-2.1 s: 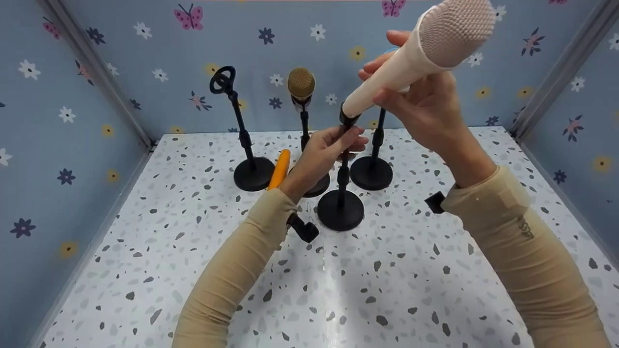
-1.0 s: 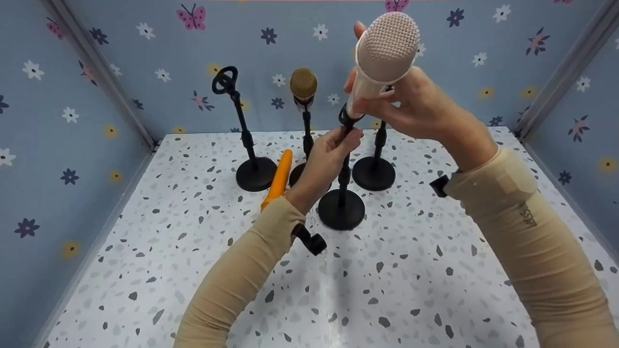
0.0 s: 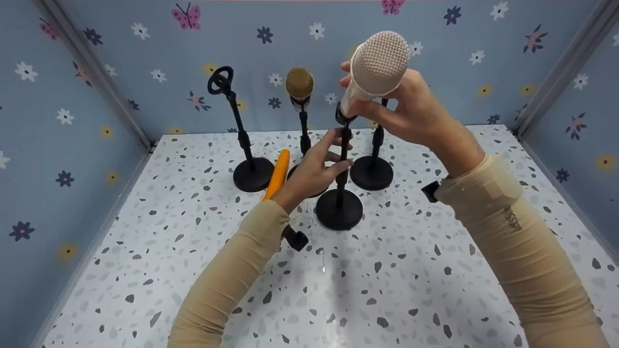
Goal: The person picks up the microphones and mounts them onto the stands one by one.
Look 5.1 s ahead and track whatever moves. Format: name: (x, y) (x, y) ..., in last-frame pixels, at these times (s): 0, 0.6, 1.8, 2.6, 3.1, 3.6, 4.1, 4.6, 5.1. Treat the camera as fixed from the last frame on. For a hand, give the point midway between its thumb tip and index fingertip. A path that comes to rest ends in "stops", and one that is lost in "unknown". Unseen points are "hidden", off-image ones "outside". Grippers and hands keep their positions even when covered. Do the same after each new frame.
pale pink microphone: (371, 74) (365, 83) (359, 99) (356, 100) stops
right hand: (341, 83) (337, 92) (332, 104) (332, 106) (330, 101) (329, 102) (330, 103) (361, 139) (349, 194)

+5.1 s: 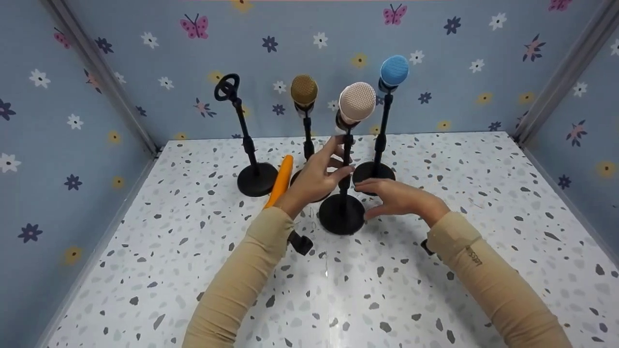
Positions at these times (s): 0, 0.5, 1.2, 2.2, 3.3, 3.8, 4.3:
left hand: (346, 149) (346, 150) (347, 164) (345, 165) (348, 172) stops
right hand: (352, 199) (345, 210) stops

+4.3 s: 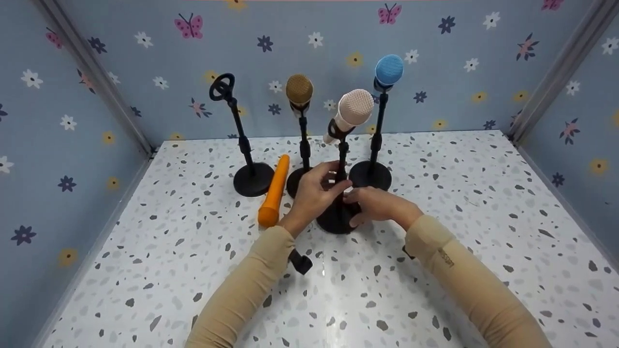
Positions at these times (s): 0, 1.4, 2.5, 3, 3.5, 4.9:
left hand: (342, 170) (342, 172) (341, 171) (341, 175) (341, 177) (328, 192)

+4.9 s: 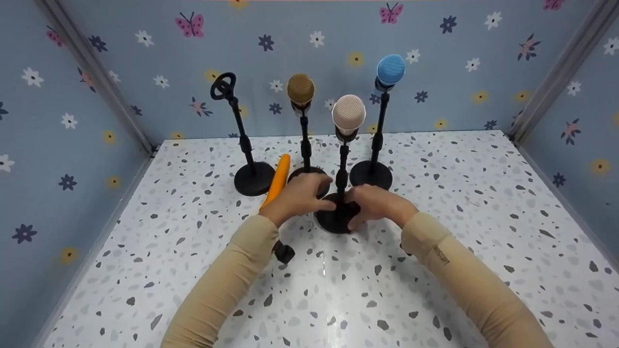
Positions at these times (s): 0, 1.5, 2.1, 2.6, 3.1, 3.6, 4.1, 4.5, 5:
pale pink microphone: (348, 118) (361, 121) (401, 126) (452, 112) (464, 97) (461, 86) stops
black microphone stand: (341, 179) (353, 182) (386, 185) (423, 175) (435, 160) (433, 150) (429, 146) stops
left hand: (328, 192) (329, 220) (355, 224) (387, 211) (399, 194) (399, 187) stops
right hand: (340, 215) (352, 221) (380, 225) (412, 216) (420, 201) (419, 189) stops

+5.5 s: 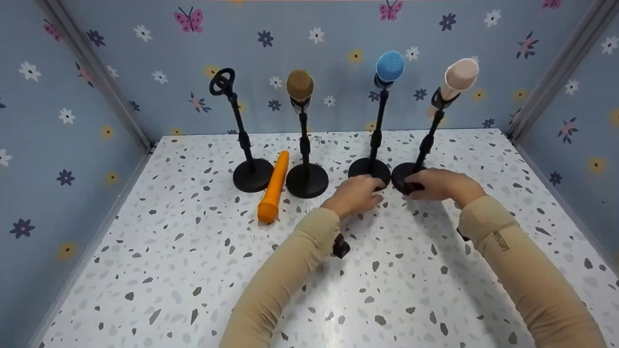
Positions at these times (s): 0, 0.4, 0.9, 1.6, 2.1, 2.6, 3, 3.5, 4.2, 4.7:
orange microphone: (274, 188) (274, 188) (274, 188) (274, 188) (274, 188) (278, 192) (280, 196) (285, 199) (282, 205) (286, 200)
left hand: (376, 187) (336, 185) (260, 182) (243, 178) stops
right hand: (399, 188) (371, 181) (314, 190) (278, 200) (268, 198) (270, 201) (271, 204) (278, 205) (275, 210) (273, 206)

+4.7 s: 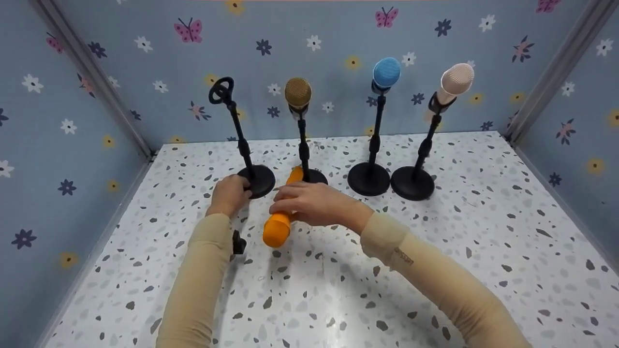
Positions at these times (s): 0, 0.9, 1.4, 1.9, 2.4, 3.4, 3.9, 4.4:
orange microphone: (286, 206) (353, 184) (376, 185) (383, 191) (386, 194) stops
black microphone stand: (244, 148) (244, 148) (244, 148) (244, 148) (244, 148) (246, 154) (256, 168) (271, 181)
left hand: (244, 185) (243, 185) (243, 185) (237, 169) (239, 144) (245, 148) (255, 164) (269, 179)
right hand: (273, 213) (326, 186) (351, 186) (359, 188) (361, 191) stops

